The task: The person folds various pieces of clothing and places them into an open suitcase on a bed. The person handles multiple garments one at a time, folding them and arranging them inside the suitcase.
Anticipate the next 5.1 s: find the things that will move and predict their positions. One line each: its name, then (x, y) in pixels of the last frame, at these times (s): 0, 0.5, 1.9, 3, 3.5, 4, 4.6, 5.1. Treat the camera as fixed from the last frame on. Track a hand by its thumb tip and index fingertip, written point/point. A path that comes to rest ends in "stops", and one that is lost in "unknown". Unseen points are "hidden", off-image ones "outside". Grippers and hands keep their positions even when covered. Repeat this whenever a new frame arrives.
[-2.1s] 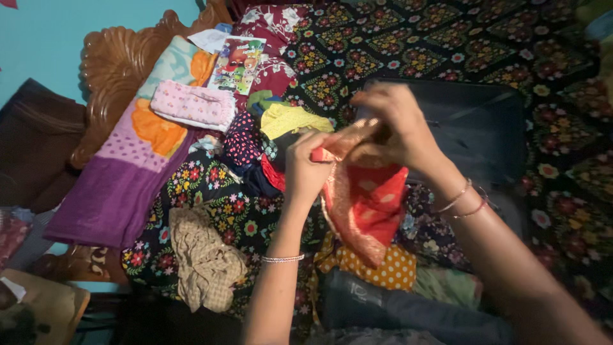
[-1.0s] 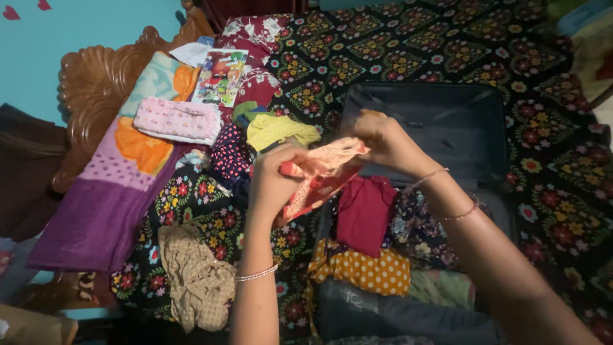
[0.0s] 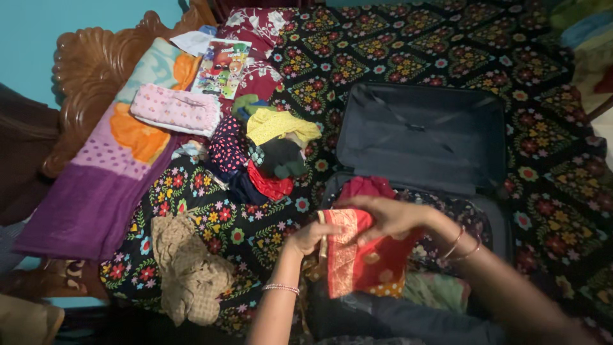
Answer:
red cloth with gold border: (366, 249) (361, 228) (327, 194) (352, 226) (356, 268) (351, 265) (357, 280) (367, 284)
left hand: (343, 229)/(352, 220) (315, 190)/(314, 174) (308, 193)/(335, 177) (292, 206)/(325, 199) (323, 244)/(313, 235) (349, 284)/(337, 259) (347, 301)/(342, 283) (373, 305)/(367, 272)
right hand: (361, 244)/(338, 203) (365, 190)/(373, 194) (344, 250)/(321, 206) (369, 220)/(377, 213) (367, 256)/(364, 244) (352, 292)/(344, 263) (346, 303)/(340, 280) (351, 224)/(350, 189)

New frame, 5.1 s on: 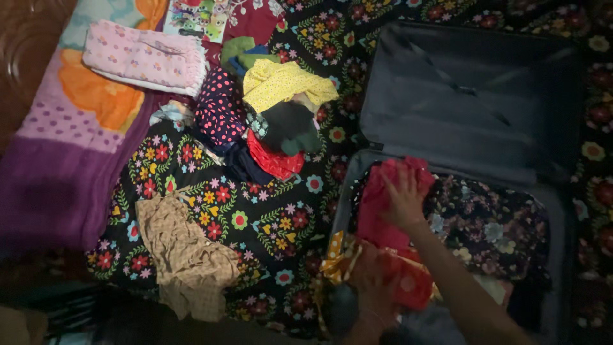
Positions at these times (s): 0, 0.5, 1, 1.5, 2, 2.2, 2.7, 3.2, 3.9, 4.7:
red cloth with gold border: (393, 276) (381, 277) (373, 271) stops
navy dress with pink polka dots: (220, 108) (220, 108) (220, 108) (220, 108) (220, 108) (220, 108) (222, 113) (264, 121) (371, 178) (371, 178)
yellow patterned garment: (286, 84) (286, 84) (286, 84) (286, 84) (306, 150) (321, 120) stops
dark green garment: (286, 127) (286, 127) (286, 127) (301, 126) (313, 209) hidden hidden hidden hidden hidden
navy blue garment with small white dots: (243, 165) (243, 165) (243, 165) (243, 165) (243, 165) (243, 165) (261, 168) (280, 172) (310, 169) (310, 169)
bundle of green and blue clothes: (245, 57) (245, 57) (245, 57) (245, 57) (245, 57) (245, 57) (245, 57) (245, 57) (245, 57) (255, 66)
white and pale green cloth: hidden hidden hidden hidden (258, 106) (258, 106) (258, 106) (304, 143) stops
left hand: (405, 306)/(397, 268) (391, 291)/(385, 266) (321, 159)/(303, 125) (294, 141)/(289, 110) (318, 241)/(316, 210) (297, 190)/(287, 181) (238, 135)/(207, 163) (279, 147)/(260, 149) (259, 109)/(236, 119) (259, 92)/(277, 99)
right hand: (381, 215)/(383, 174) (374, 224)/(370, 184) (369, 209)/(368, 179) (373, 210)/(376, 185) (375, 199)/(372, 178) (377, 211)/(374, 186) (382, 203)/(379, 189) (378, 209)/(379, 185) (265, 139)/(267, 117) (250, 102)/(253, 88)

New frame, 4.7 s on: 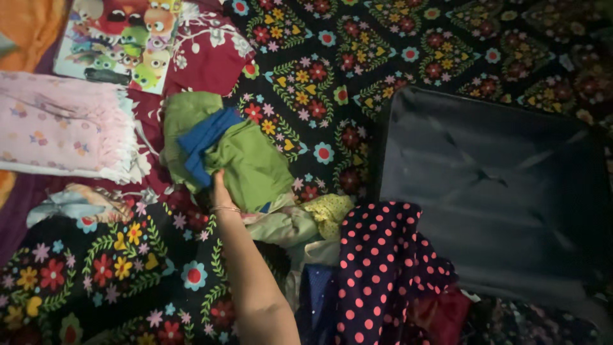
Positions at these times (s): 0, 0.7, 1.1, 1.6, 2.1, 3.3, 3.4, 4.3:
navy dress with pink polka dots: (383, 268) (383, 268) (341, 292) outside (321, 334) outside outside outside
bundle of green and blue clothes: (225, 153) (283, 341) outside hidden hidden hidden hidden hidden
left hand: (225, 172)/(247, 175) (252, 337)/(268, 326) outside outside outside outside outside outside/(505, 305)
right hand: (215, 190)/(217, 171) (421, 253)/(420, 242) (374, 317)/(380, 296) outside outside outside/(399, 333) outside unknown

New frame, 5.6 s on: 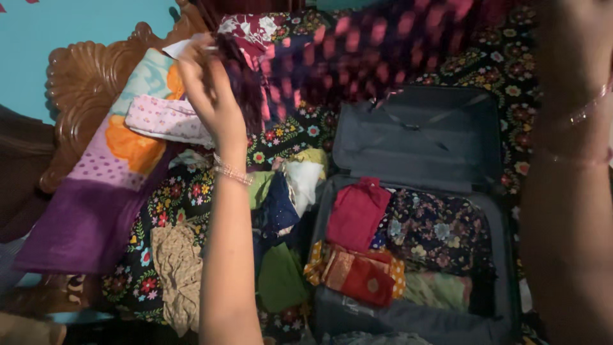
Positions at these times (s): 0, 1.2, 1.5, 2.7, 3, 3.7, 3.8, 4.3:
navy dress with pink polka dots: (350, 62) (313, 181) (312, 182) (300, 130) (289, 98) (310, 168) (316, 153) (328, 74)
left hand: (220, 70)/(217, 58) (343, 234)/(330, 226) (308, 220)/(283, 207) (248, 137)/(238, 111) (216, 96)/(216, 62) (252, 92)/(227, 48) (272, 75)/(243, 25) (349, 123)/(271, 100)
right hand: (480, 36)/(481, 18) (380, 246)/(373, 241) (379, 253)/(372, 251) (386, 92)/(382, 90) (370, 18)/(360, 6) (366, 40)/(372, 27) (355, 36)/(362, 10) outside

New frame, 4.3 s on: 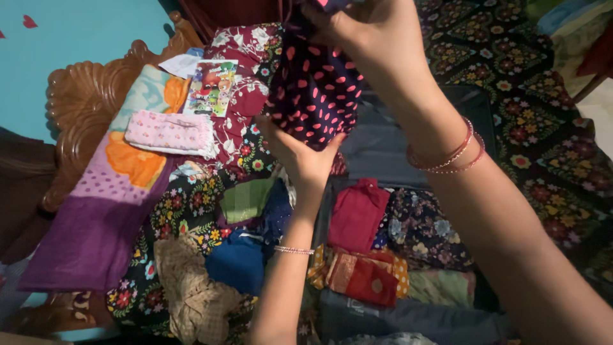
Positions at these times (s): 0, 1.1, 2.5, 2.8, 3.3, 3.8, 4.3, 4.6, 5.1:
navy dress with pink polka dots: (316, 86) (349, 188) (336, 210) (336, 195) (343, 202) (333, 182) (337, 177) (372, 258) (343, 229)
left hand: (341, 132)/(264, 113) (330, 216)/(335, 192) (309, 222)/(335, 223) (338, 233)/(296, 205) (350, 232)/(347, 216) (334, 210)/(332, 194) (336, 214)/(333, 202) (350, 236)/(360, 231) (356, 236)/(361, 239)
right hand: (314, 4)/outside (426, 250)/(407, 238) (359, 242)/(357, 226) (349, 190)/(364, 190) (339, 173)/(324, 158) (358, 178)/(349, 144) (348, 152)/(348, 129) (361, 178)/(355, 141) (370, 259)/(357, 224)

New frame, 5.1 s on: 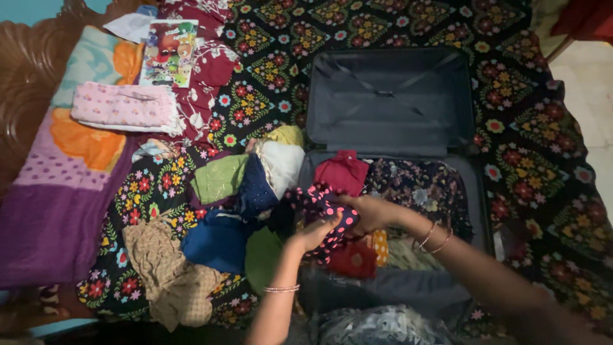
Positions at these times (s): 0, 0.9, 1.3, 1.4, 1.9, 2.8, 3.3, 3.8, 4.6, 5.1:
navy dress with pink polka dots: (324, 218) (416, 225) (425, 251) (426, 248) (405, 249) (398, 251) stops
navy blue garment with small white dots: (257, 186) (257, 186) (257, 186) (257, 186) (257, 186) (251, 188) (274, 175) (239, 157) (276, 164) (297, 176)
left hand: (336, 214)/(339, 213) (333, 215)/(343, 212) (332, 220)/(341, 218) (326, 223)/(333, 220) (283, 236)/(274, 234) (261, 204)/(260, 198) (254, 174)/(256, 160) (172, 143)/(184, 128) (207, 180)/(200, 163) (293, 168)/(290, 143)
right hand: (351, 238)/(336, 202) (412, 260)/(400, 235) (401, 270)/(400, 262) (396, 259)/(399, 259) (389, 262)/(390, 258) (333, 234)/(326, 227) (286, 209)/(291, 172) (325, 158)/(330, 141) (311, 130)/(300, 113) (313, 163)/(312, 138)

